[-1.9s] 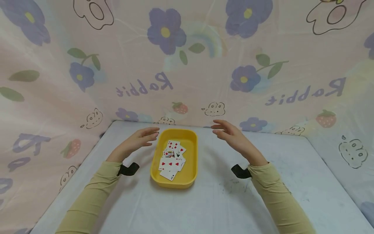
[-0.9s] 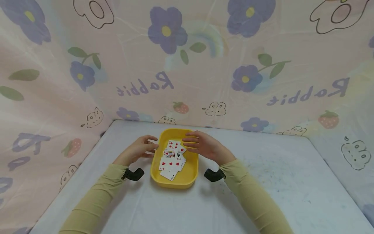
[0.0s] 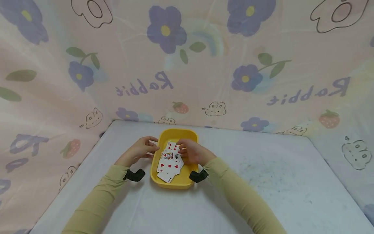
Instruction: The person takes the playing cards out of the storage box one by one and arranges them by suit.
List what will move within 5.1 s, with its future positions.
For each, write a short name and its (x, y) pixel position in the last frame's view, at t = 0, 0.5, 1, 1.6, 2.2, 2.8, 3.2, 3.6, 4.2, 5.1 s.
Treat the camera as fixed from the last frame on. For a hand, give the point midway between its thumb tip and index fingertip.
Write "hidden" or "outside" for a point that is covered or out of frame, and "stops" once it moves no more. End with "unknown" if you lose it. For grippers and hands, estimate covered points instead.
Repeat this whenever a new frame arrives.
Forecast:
eight of clubs playing card: hidden hidden hidden (179, 156) (190, 141) (212, 137) (209, 144) (207, 147) stops
right hand: (179, 147) (176, 151) (176, 154) (182, 150) (201, 139) (219, 143) (217, 148) (215, 149) (218, 148) (190, 127)

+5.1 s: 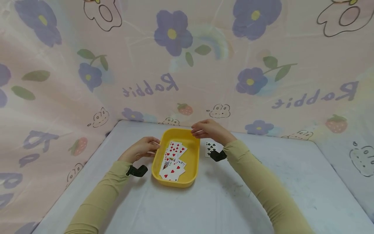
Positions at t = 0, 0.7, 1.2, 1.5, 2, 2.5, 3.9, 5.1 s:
ace of spades playing card: hidden hidden hidden hidden (176, 166) (176, 166) (205, 140) (230, 145)
right hand: (194, 128) (177, 141) (175, 147) (173, 150) (174, 158) (176, 158) (217, 145) (237, 155)

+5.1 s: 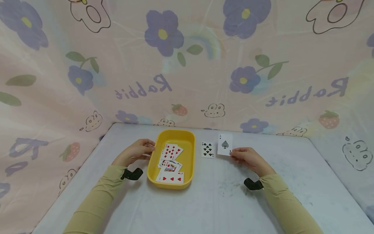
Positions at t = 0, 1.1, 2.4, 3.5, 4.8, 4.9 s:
ace of spades playing card: (225, 144) (223, 150) stops
right hand: (232, 154) (232, 157) (193, 137) (171, 154) (174, 155) (174, 152)

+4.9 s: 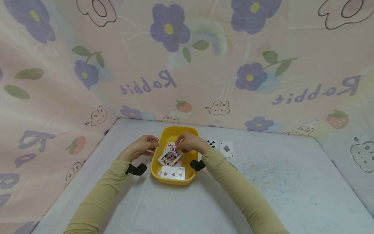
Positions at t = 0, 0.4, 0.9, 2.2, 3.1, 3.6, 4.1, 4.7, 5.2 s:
diamond face card: (170, 157) (178, 143) (199, 137) (245, 147) (246, 153) stops
right hand: (178, 149) (187, 136) (209, 137) (254, 155) (255, 159) (255, 159) (255, 159) (254, 159) (255, 155)

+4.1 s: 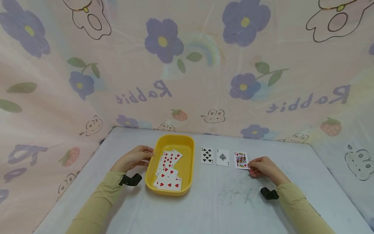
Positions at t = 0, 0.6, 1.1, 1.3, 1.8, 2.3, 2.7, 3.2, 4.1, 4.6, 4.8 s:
six of hearts playing card: (168, 174) (168, 174) (168, 174) (168, 174) (168, 174) (168, 174) (168, 174) (168, 173) (172, 159) (194, 154) (206, 155)
right hand: (251, 167) (250, 166) (251, 162) (240, 150) (187, 143) (168, 151) (167, 160) (165, 165) (179, 153) (203, 151) (217, 156)

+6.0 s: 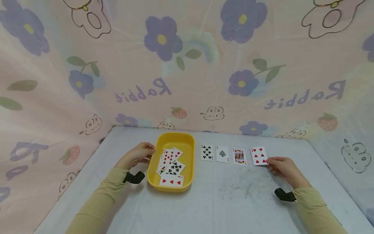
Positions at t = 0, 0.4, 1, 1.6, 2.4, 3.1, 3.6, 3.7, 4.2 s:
right hand: (269, 162) (269, 164) (269, 165) (267, 162) (217, 146) (181, 145) (164, 152) (163, 154) (162, 167)

